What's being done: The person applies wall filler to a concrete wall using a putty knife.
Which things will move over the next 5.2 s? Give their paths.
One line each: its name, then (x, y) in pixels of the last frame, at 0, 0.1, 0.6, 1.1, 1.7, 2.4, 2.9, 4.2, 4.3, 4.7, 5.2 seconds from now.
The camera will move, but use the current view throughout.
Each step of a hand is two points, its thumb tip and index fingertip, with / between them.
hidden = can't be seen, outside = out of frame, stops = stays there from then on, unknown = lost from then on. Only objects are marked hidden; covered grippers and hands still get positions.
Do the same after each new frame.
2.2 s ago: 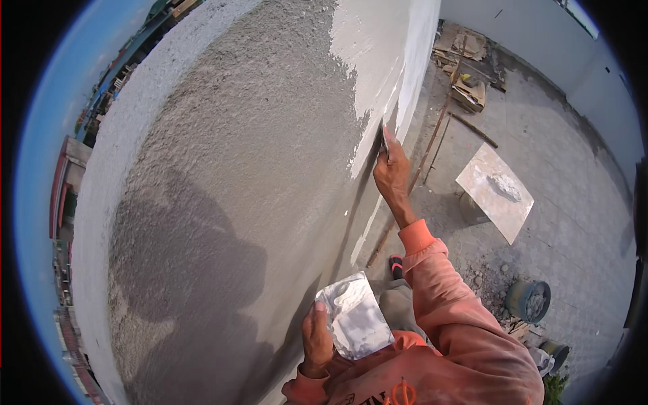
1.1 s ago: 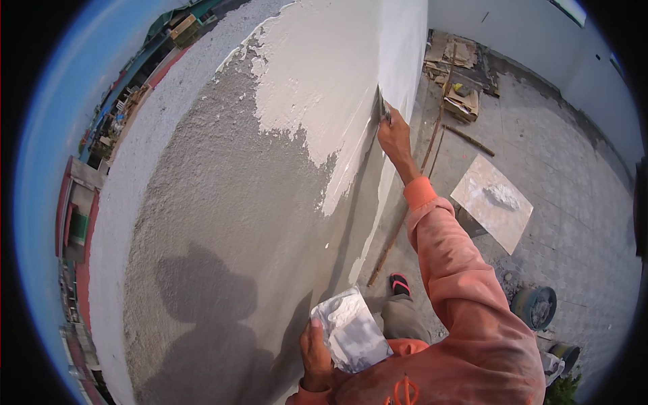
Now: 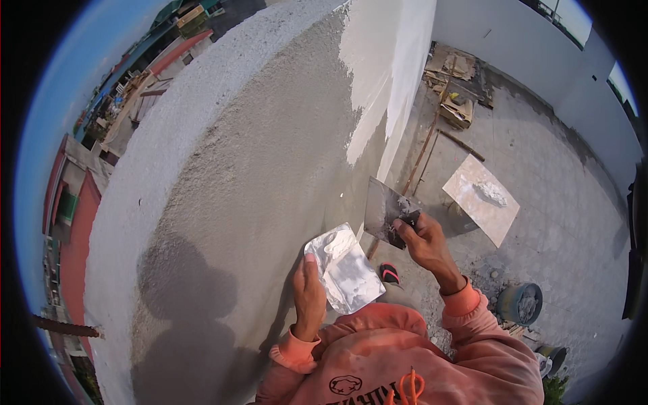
dark-handled steel putty knife: (391, 213) (403, 220) (397, 258) (394, 263) (390, 271) (391, 267) (413, 216) (371, 156) (365, 168) (342, 206) (397, 253)
filler-smeared silver scraper blade: (344, 268) (343, 256) (374, 249) (367, 265) (362, 262) (362, 255) (340, 268) (339, 280) (337, 285) (337, 302) (342, 279)
left hand: (309, 254)/(324, 246) (314, 248)/(322, 240) (361, 259)/(360, 242) (364, 298)/(368, 261) (340, 289)/(361, 263) (334, 284)/(358, 260) (338, 275)/(347, 253) (334, 295)/(334, 284) (332, 300)/(332, 287) (323, 309)/(324, 283) (321, 269)/(333, 258)
right hand: (400, 221)/(394, 220) (413, 231)/(409, 229) (403, 252)/(393, 249) (405, 255)/(395, 248) (402, 259)/(395, 251) (403, 255)/(390, 249) (428, 213)/(417, 202) (371, 169)/(371, 153) (364, 180)/(367, 160) (344, 222)/(349, 194) (393, 267)/(387, 235)

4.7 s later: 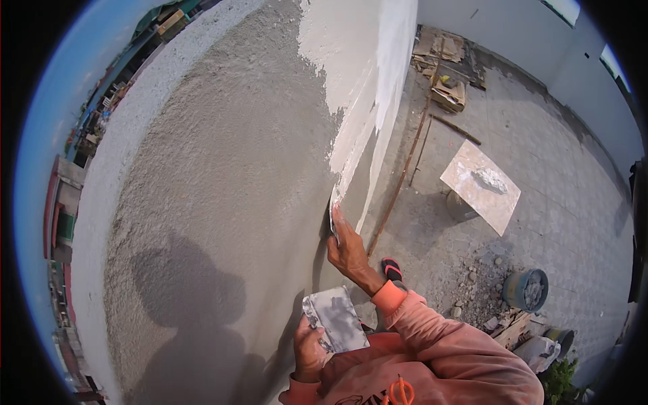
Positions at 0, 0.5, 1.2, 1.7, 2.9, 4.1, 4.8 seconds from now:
dark-handled steel putty knife: (333, 216) (397, 278) (396, 269) (418, 254) (442, 297) (430, 305) (434, 314)
filler-smeared silver scraper blade: (336, 320) (339, 299) (344, 290) (353, 288) (376, 248) (374, 254) (385, 255)
left hand: (322, 328)/(322, 300) (315, 291)/(327, 277) (308, 278)/(328, 267) (325, 272)/(347, 262) (339, 248)/(356, 243) (344, 259)/(353, 241) (362, 275)/(367, 250)
right hand: (337, 232)/(340, 202) (393, 293)/(384, 260) (410, 294)/(385, 286) (430, 221)/(415, 228) (452, 294)/(452, 283) (439, 304)/(437, 296) (444, 303)/(441, 295)

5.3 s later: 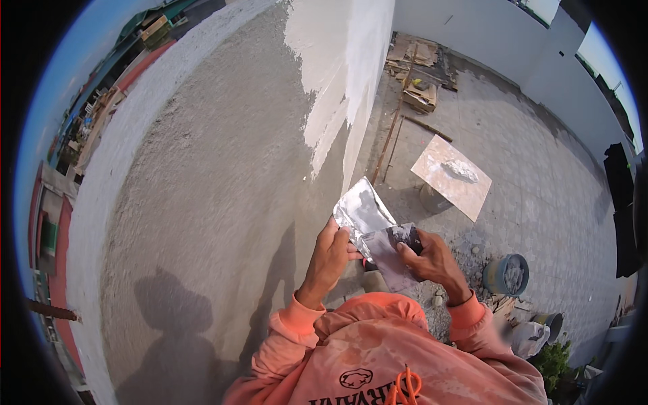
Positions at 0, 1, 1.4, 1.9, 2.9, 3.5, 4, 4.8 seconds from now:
dark-handled steel putty knife: (393, 256) (390, 252) (390, 241) (387, 239) (381, 238) (381, 236) (406, 229) (376, 226)
filler-smeared silver scraper blade: (362, 213) (364, 214) (361, 213) (358, 215) (351, 216) (351, 216) (340, 211) (343, 241)
left hand: (344, 228)/(350, 213) (350, 227)/(357, 218) (350, 229)/(360, 217) (352, 232)/(360, 218) (344, 235)/(354, 223) (345, 233)/(356, 223) (326, 225)/(333, 212) (341, 269)/(338, 236)
right hand: (401, 247)/(401, 241) (396, 241)/(400, 241) (397, 228)/(399, 227) (391, 227)/(396, 228) (385, 224)/(388, 225) (384, 223)/(387, 222) (410, 214)/(409, 217) (390, 211)/(386, 209)

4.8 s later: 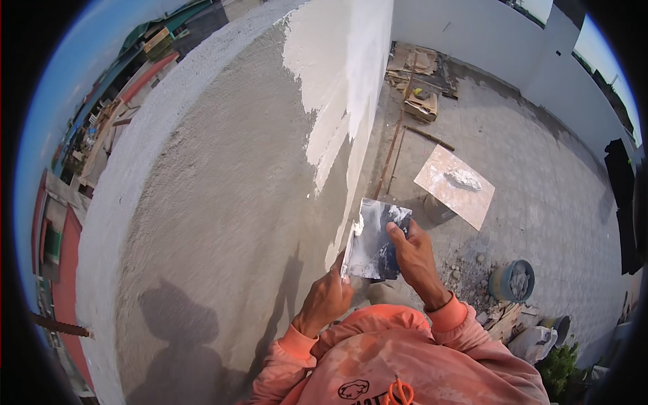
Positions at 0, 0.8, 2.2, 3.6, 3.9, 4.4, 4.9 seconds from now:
dark-handled steel putty knife: (379, 240) (373, 140) (353, 128) (355, 110) (351, 113) (329, 155) (365, 117)
filler-smeared silver scraper blade: (346, 255) (330, 245) (325, 262) (324, 281) (325, 278) (320, 293) (323, 282)
left hand: (345, 282)/(341, 251) (330, 261)/(323, 248) (326, 273)/(316, 266) (317, 290)/(305, 270) (310, 287)/(303, 264) (296, 289)/(301, 270) (296, 280)/(303, 260)
right hand: (391, 225)/(388, 223) (378, 140)/(374, 140) (355, 127)/(352, 126) (362, 113)/(361, 112) (352, 119)/(352, 111) (332, 170)/(330, 145) (363, 129)/(363, 128)

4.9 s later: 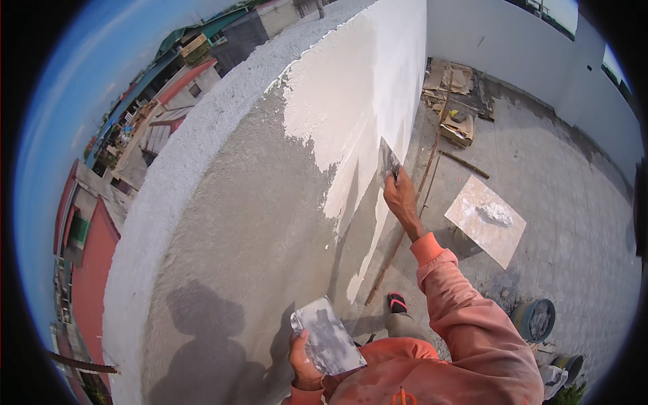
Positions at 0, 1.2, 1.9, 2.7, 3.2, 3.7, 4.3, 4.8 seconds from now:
dark-handled steel putty knife: (389, 162) (385, 137) (345, 161) (357, 94) (310, 189) (353, 80) (352, 209) (355, 316)
filler-smeared silver scraper blade: (328, 337) (321, 336) (320, 337) (316, 340) (316, 339) (322, 340) (326, 319) (341, 270)
left hand: (302, 333)/(312, 314) (298, 332)/(308, 311) (296, 332)/(306, 311) (293, 337)/(303, 315) (286, 328)/(308, 309) (292, 329)/(312, 311) (299, 304)/(318, 292) (325, 270)/(349, 267)
right hand: (386, 176)/(386, 174) (384, 153)/(383, 146) (346, 182)/(344, 152) (359, 110)/(359, 92) (329, 207)/(316, 171) (357, 95)/(356, 78) (365, 228)/(354, 205) (377, 343)/(342, 332)

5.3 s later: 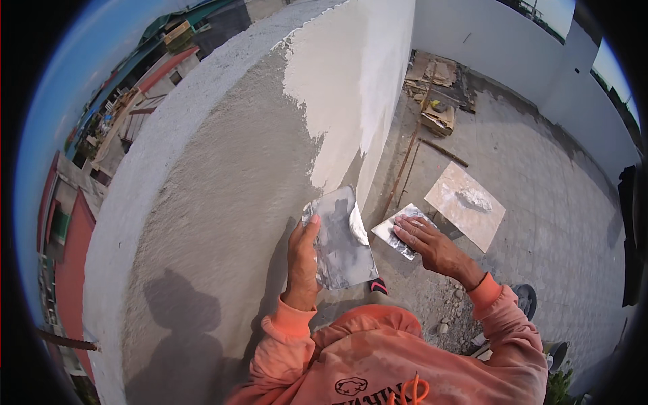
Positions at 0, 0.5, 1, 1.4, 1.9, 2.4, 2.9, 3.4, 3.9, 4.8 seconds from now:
dark-handled steel putty knife: (403, 230) (399, 252) (387, 236) (378, 176) (357, 130) (369, 144) (372, 132) (338, 166) (348, 219) (450, 237)
filler-smeared silver scraper blade: (340, 238) (353, 229) (362, 236) (332, 262) (326, 272) (343, 254) (340, 256) (319, 279) (318, 276) (405, 242)
left hand: (317, 218)/(330, 212) (340, 247)/(334, 221) (360, 252)/(358, 234) (324, 260)/(322, 255) (311, 269)/(314, 263) (325, 248)/(327, 243) (318, 254)/(323, 248) (296, 278)/(300, 268) (291, 272)/(296, 264) (389, 222)/(396, 221)
right hand: (420, 251)/(395, 231) (404, 264)/(403, 250) (391, 239)/(387, 231) (388, 174)/(383, 168) (356, 143)/(360, 128) (371, 141)/(369, 140) (369, 145)/(370, 133) (340, 182)/(341, 159) (358, 231)/(350, 221) (459, 256)/(448, 237)

